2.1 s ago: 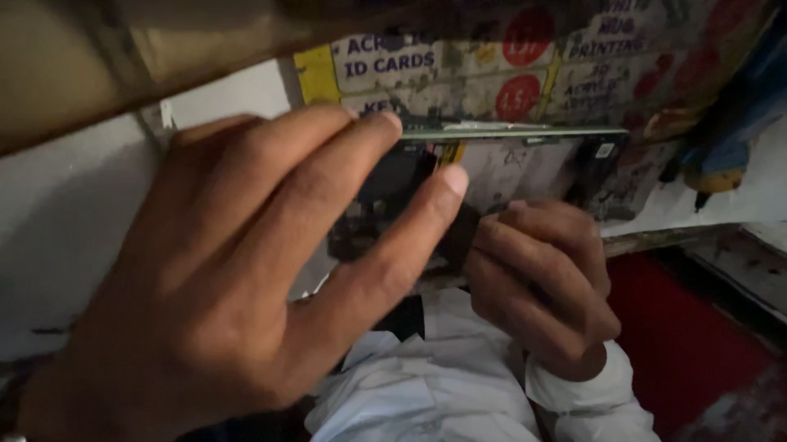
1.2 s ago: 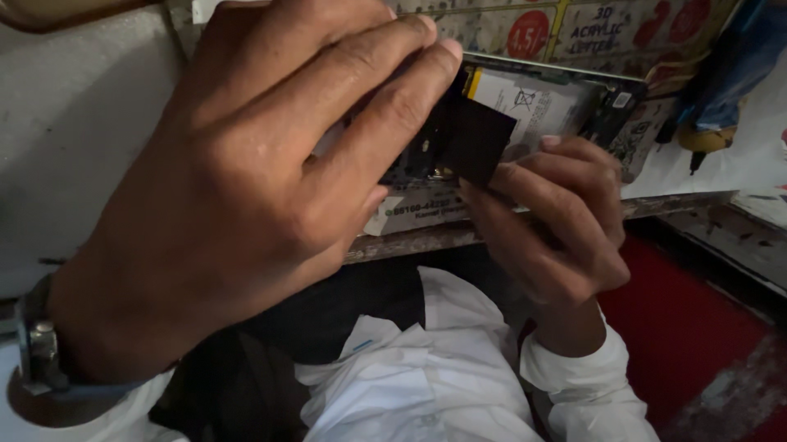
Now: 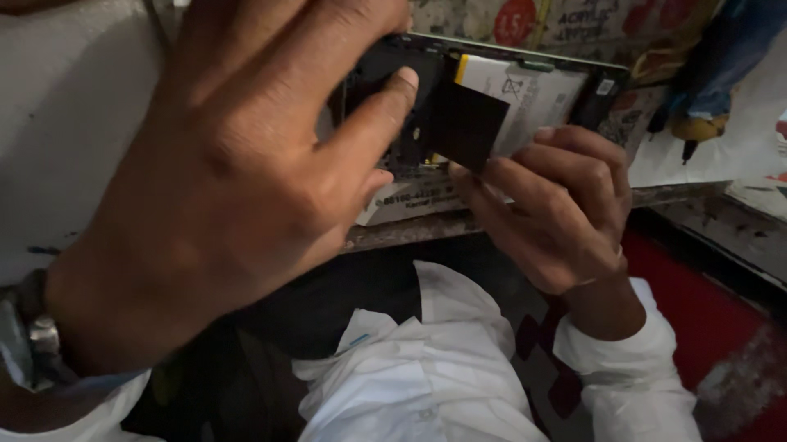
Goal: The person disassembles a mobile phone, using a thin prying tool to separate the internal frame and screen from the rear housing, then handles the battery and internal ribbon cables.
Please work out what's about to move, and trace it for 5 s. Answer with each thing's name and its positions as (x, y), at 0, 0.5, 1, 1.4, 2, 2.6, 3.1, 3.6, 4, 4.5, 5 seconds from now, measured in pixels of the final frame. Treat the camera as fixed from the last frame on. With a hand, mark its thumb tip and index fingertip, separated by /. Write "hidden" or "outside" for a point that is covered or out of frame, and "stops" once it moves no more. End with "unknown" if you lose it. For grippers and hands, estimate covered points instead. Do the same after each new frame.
opened phone body with white battery: (504, 92) (503, 89) (509, 88) (511, 84) (493, 64) (476, 96) (483, 123) (472, 125) (464, 120) (476, 121) (486, 128)
phone mid-frame with black plate and flap: (461, 120) (459, 119) (461, 116) (466, 111) (424, 82) (405, 82) (424, 93) (452, 114) (443, 109) (458, 111) (469, 114)
left hand: (378, 166)/(384, 90) (376, 177)/(381, 101) (362, 161)/(378, 92) (363, 154)/(376, 87) (339, 140)/(358, 34) (305, 112)/(335, 34) (328, 146)/(362, 83) (348, 126)/(419, 71) (369, 118)/(425, 73) (399, 120)/(429, 56) (353, 108)/(428, 68)
right hand: (456, 182)/(455, 179) (457, 188)/(463, 176) (461, 166)/(470, 157) (457, 178)/(456, 168) (470, 183)/(444, 161) (456, 218)/(415, 184) (488, 205)/(479, 194) (499, 163)/(518, 98) (523, 142)/(505, 86) (519, 141)/(513, 50) (527, 170)/(538, 113)

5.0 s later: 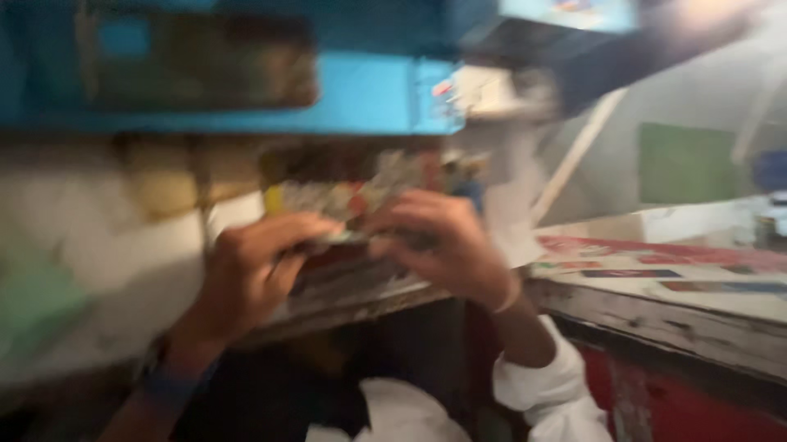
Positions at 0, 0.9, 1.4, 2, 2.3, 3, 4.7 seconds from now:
opened phone body with white battery: (357, 241) (358, 236) (354, 235) (357, 221) (360, 221) (362, 229) (342, 253)
phone mid-frame with black plate and flap: (348, 237) (352, 233) (345, 232) (332, 223) (336, 229) (343, 240) (332, 263)
small orange ribbon cable with button: hidden hidden hidden (344, 246) (343, 252) (341, 263) hidden
left hand: (302, 250)/(329, 226) (305, 251)/(335, 220) (287, 251)/(317, 218) (295, 257)/(315, 240) (288, 268)/(310, 248) (308, 283)/(317, 224) unknown
right hand: (374, 250)/(368, 229) (380, 250)/(377, 233) (380, 248)/(379, 226) (373, 245)/(364, 240) (373, 256)/(360, 246) (361, 276)/(355, 262) (374, 275)/(366, 270)

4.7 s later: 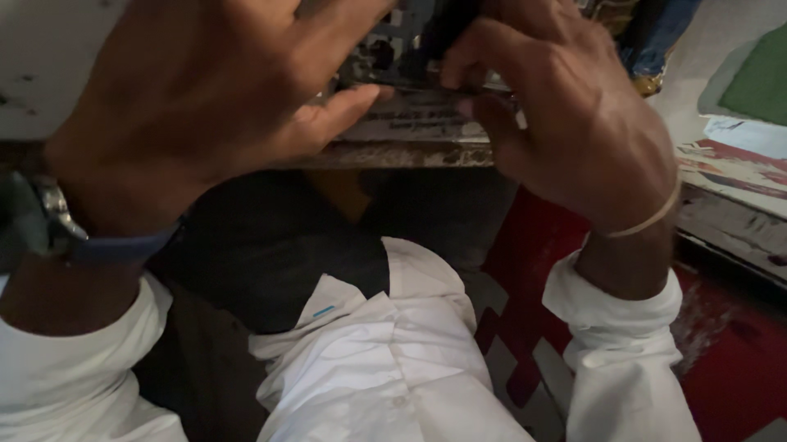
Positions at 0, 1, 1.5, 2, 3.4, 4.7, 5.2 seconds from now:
opened phone body with white battery: (437, 31) outside outside stops
phone mid-frame with black plate and flap: (412, 43) (454, 9) outside outside (411, 14) (421, 8) (432, 8)
right hand: (472, 95)/(471, 78) (487, 93)/(501, 74) (523, 75)/(522, 85) (594, 40)/(597, 26) (472, 55)/(483, 36) (480, 54)/(496, 15) (486, 58)/(505, 28)

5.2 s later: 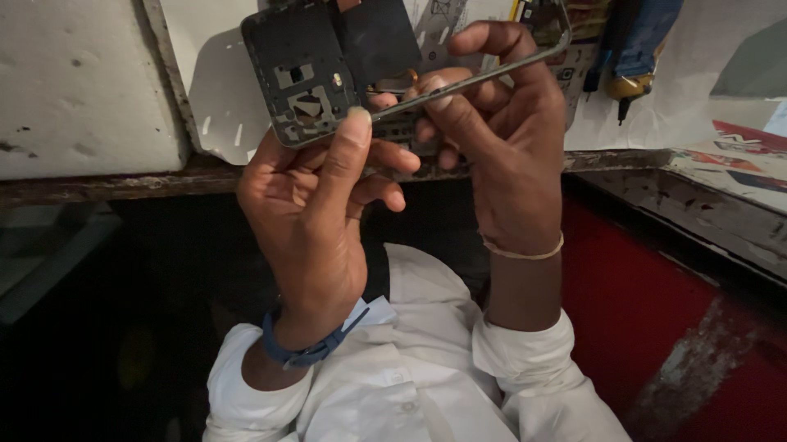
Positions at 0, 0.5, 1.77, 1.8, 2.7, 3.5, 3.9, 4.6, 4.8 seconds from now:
phone mid-frame with black plate and flap: (375, 52) (375, 60) (356, 52) (357, 51) (357, 57) (368, 58) (360, 57) stops
small orange ribbon cable with button: (403, 83) (400, 90) (380, 83) (381, 82) (379, 91) (381, 93) (374, 83) (380, 81) (379, 78)
left hand: (348, 125)/(357, 117) (350, 125)/(360, 125) (338, 110)/(336, 91) (337, 109)/(334, 90) (349, 116)/(341, 117) (348, 110)/(345, 118) (344, 112)/(340, 101) (367, 119)/(332, 92) (369, 116)/(327, 96)
right hand: (439, 91)/(459, 57) (435, 90)/(453, 51) (430, 99)/(416, 84) (431, 100)/(418, 85) (421, 113)/(422, 102) (418, 125)/(415, 102) (420, 107)/(415, 90) (426, 105)/(426, 90) (422, 106)/(423, 91)

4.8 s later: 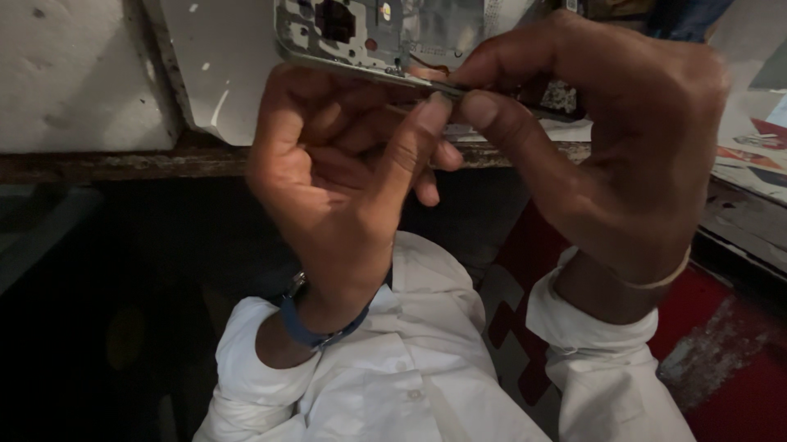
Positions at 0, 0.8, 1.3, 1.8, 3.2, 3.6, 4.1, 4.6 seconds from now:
phone mid-frame with black plate and flap: (418, 37) (417, 32) (414, 47) (416, 52) (404, 40) (411, 40) (408, 42) (434, 31)
small orange ribbon cable with button: (430, 66) (433, 70) (430, 82) (448, 100) (439, 60) (446, 104) (444, 94) (418, 78)
left hand: (419, 110)/(372, 86) (427, 113)/(426, 95) (434, 115)/(424, 107) (423, 118)/(412, 92) (424, 114)/(411, 90) (446, 115)/(427, 76) (433, 108)/(421, 88) (410, 100)/(398, 84)
right hand: (476, 100)/(480, 84) (483, 94)/(480, 75) (473, 106)/(471, 79) (482, 104)/(495, 73) (482, 103)/(500, 67) (486, 98)/(505, 73) (493, 98)/(498, 79) (513, 93)/(525, 56)

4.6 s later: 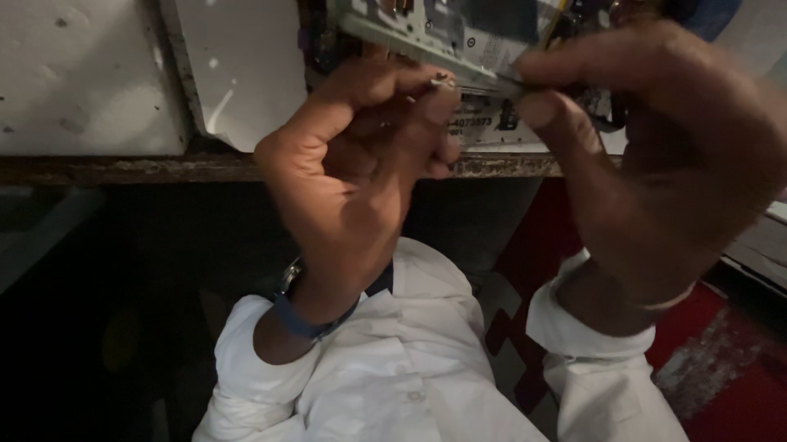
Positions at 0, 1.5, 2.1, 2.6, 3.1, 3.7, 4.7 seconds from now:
phone mid-frame with black plate and flap: (461, 37) (537, 22) (565, 59) (463, 56) (450, 45) (443, 55) (450, 54)
small orange ribbon cable with button: (444, 83) (468, 97) (480, 95) (469, 92) stops
left hand: (435, 105)/(423, 88) (454, 114)/(455, 108) (451, 106)/(454, 104) (434, 109)/(439, 107) (428, 111)/(444, 108) (422, 118)/(439, 116) (419, 108)/(439, 116)
right hand: (537, 103)/(553, 67) (482, 108)/(505, 95) (556, 87)/(578, 65) (535, 120)/(544, 117) (515, 124)/(525, 117) (518, 128)/(519, 118) (530, 124)/(532, 114)

